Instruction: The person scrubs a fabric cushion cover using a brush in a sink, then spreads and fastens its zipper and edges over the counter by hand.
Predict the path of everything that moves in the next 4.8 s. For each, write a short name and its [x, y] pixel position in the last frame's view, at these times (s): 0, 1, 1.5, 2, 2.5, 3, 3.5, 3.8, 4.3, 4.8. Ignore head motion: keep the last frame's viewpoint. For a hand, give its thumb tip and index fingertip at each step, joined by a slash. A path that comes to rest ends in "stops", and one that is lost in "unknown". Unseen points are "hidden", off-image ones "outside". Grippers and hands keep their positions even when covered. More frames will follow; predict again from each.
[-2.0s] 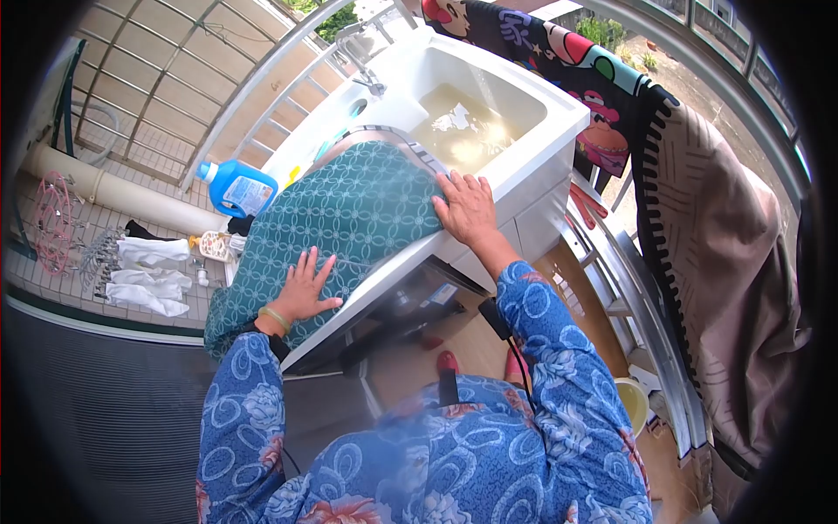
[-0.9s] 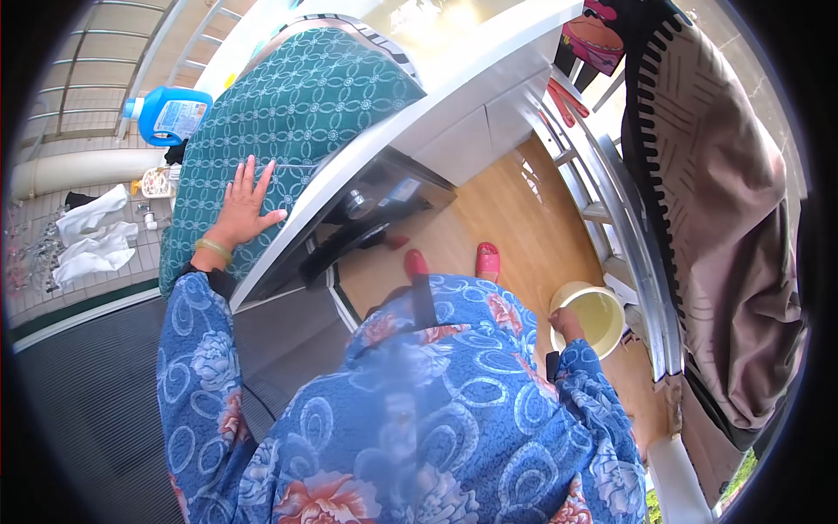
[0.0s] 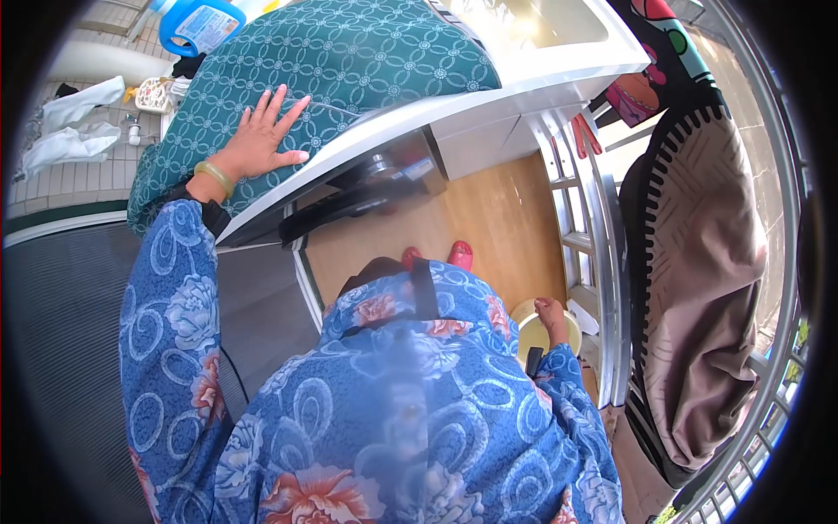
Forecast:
green patterned fabric cover with beige reverse: [314, 85] [328, 69] [335, 61] [346, 64] [355, 52] [358, 56] [354, 56] [352, 58] stops
pale yellow plastic bucket: [541, 335] [540, 342] [563, 299] stops
right hand: [535, 300]/[538, 299] [503, 305]/[507, 298] [609, 77]/[607, 60] [571, 40]/[567, 31] [571, 37]/[570, 33] [572, 36]/[572, 30] [573, 33]/[574, 30] [572, 35]/[573, 30] [572, 35]/[572, 33] outside

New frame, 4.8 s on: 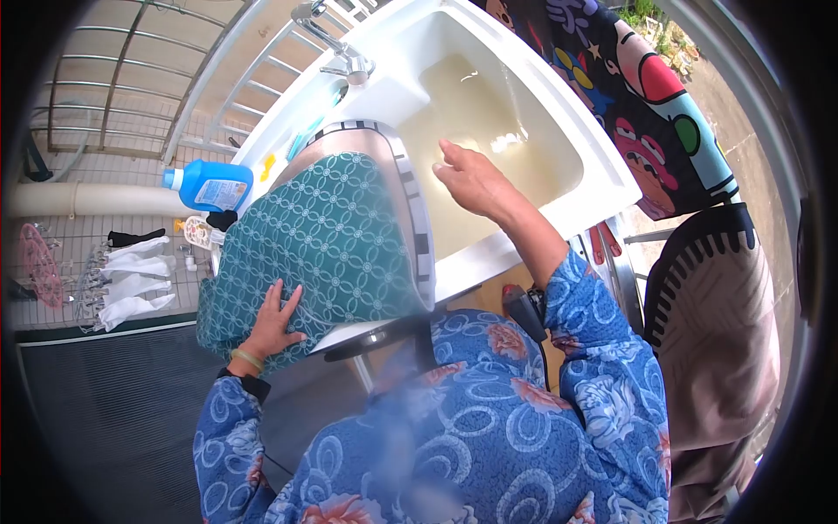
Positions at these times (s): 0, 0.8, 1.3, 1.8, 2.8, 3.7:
right hand: [438, 169]/[442, 149] [375, 206]/[384, 192] [402, 226]/[400, 201] [502, 218]/[501, 206] [522, 199]/[519, 190] [526, 197]/[521, 191]

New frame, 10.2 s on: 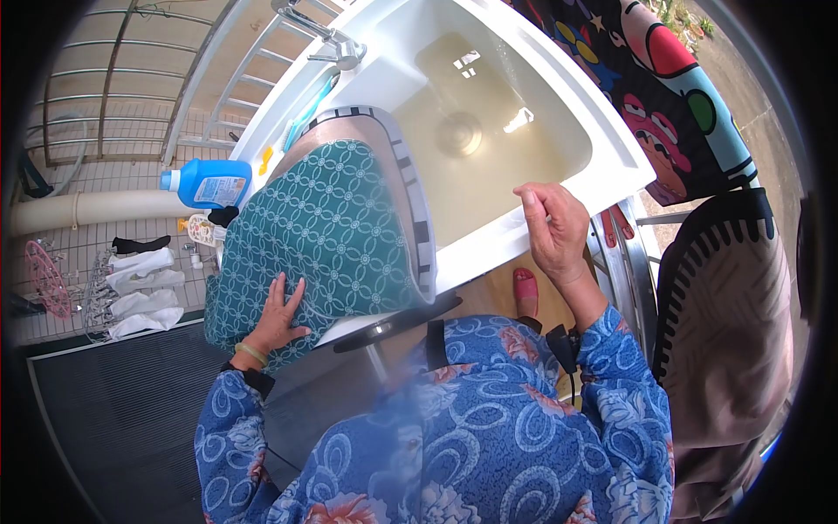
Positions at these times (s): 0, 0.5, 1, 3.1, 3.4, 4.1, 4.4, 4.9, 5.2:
green patterned fabric cover with beige reverse: hidden hidden hidden hidden hidden [313, 238] [291, 263] [259, 291] [256, 296]

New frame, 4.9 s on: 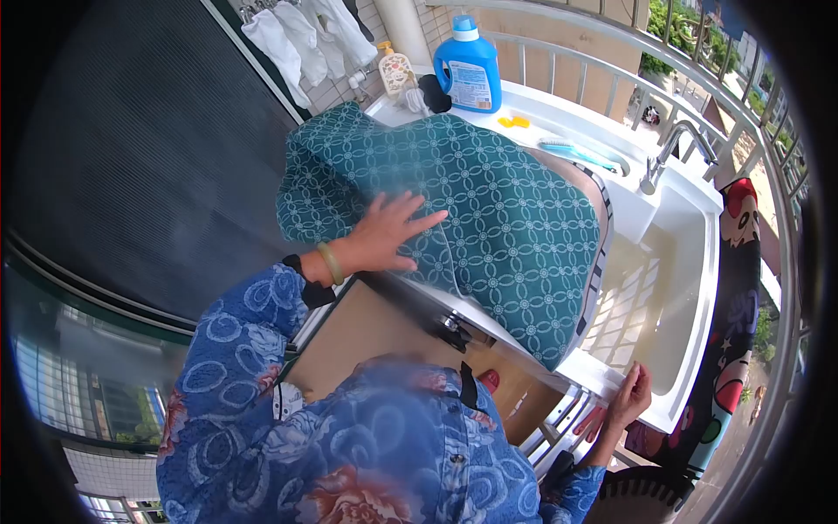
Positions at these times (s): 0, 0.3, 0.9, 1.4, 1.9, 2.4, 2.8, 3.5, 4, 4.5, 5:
green patterned fabric cover with beige reverse: [452, 216] [424, 204] [401, 209] [414, 210] [380, 205] [388, 206] [426, 229] [430, 241] [437, 237] [478, 259] [490, 265]
left hand: [410, 271]/[443, 219] [372, 271]/[396, 236] [367, 293]/[382, 266] [360, 294]/[375, 277] [362, 296]/[376, 280] [351, 258]/[359, 237] [381, 219]/[361, 131] [435, 221]/[423, 219] [431, 234]/[421, 234] [536, 199]/[550, 166] [516, 180]/[502, 163]
right hand: [639, 371]/[638, 365] [611, 368]/[616, 359] [514, 323]/[504, 324] [533, 302]/[511, 312] [619, 224]/[589, 233] [622, 189]/[590, 211] [615, 167]/[586, 192] [607, 326]/[608, 332] [524, 328]/[558, 331] [508, 358]/[539, 335] [532, 356]/[538, 329]

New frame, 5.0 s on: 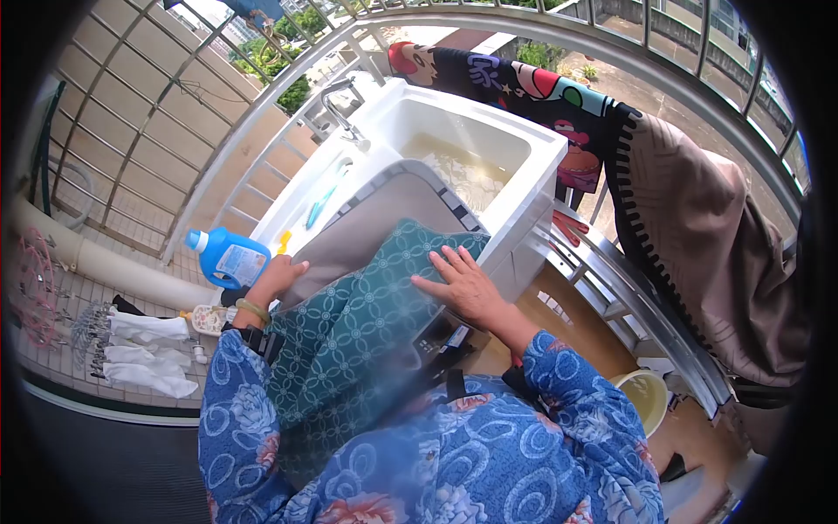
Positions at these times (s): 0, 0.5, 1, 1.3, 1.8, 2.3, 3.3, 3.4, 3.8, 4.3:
green patterned fabric cover with beige reverse: [360, 308] [358, 314] [358, 316] [360, 309] [381, 299] [381, 299] [384, 296] [383, 299] [390, 293] [390, 295]
left hand: [308, 266]/[296, 272] [315, 281]/[295, 284] [314, 278]/[296, 278] [324, 253]/[305, 232] [374, 220]/[352, 209] [360, 236]/[337, 240] [408, 240]/[388, 225] [406, 247]/[387, 230] [413, 237]/[386, 223] [415, 238]/[386, 222]
right hand: [444, 288]/[416, 278] [437, 306]/[417, 274] [415, 263]/[416, 236] [415, 261]/[414, 238] [419, 259]/[416, 235] [418, 261]/[414, 238] [422, 254]/[418, 243] [425, 249]/[423, 245] [429, 240]/[436, 244] [430, 239]/[434, 240]

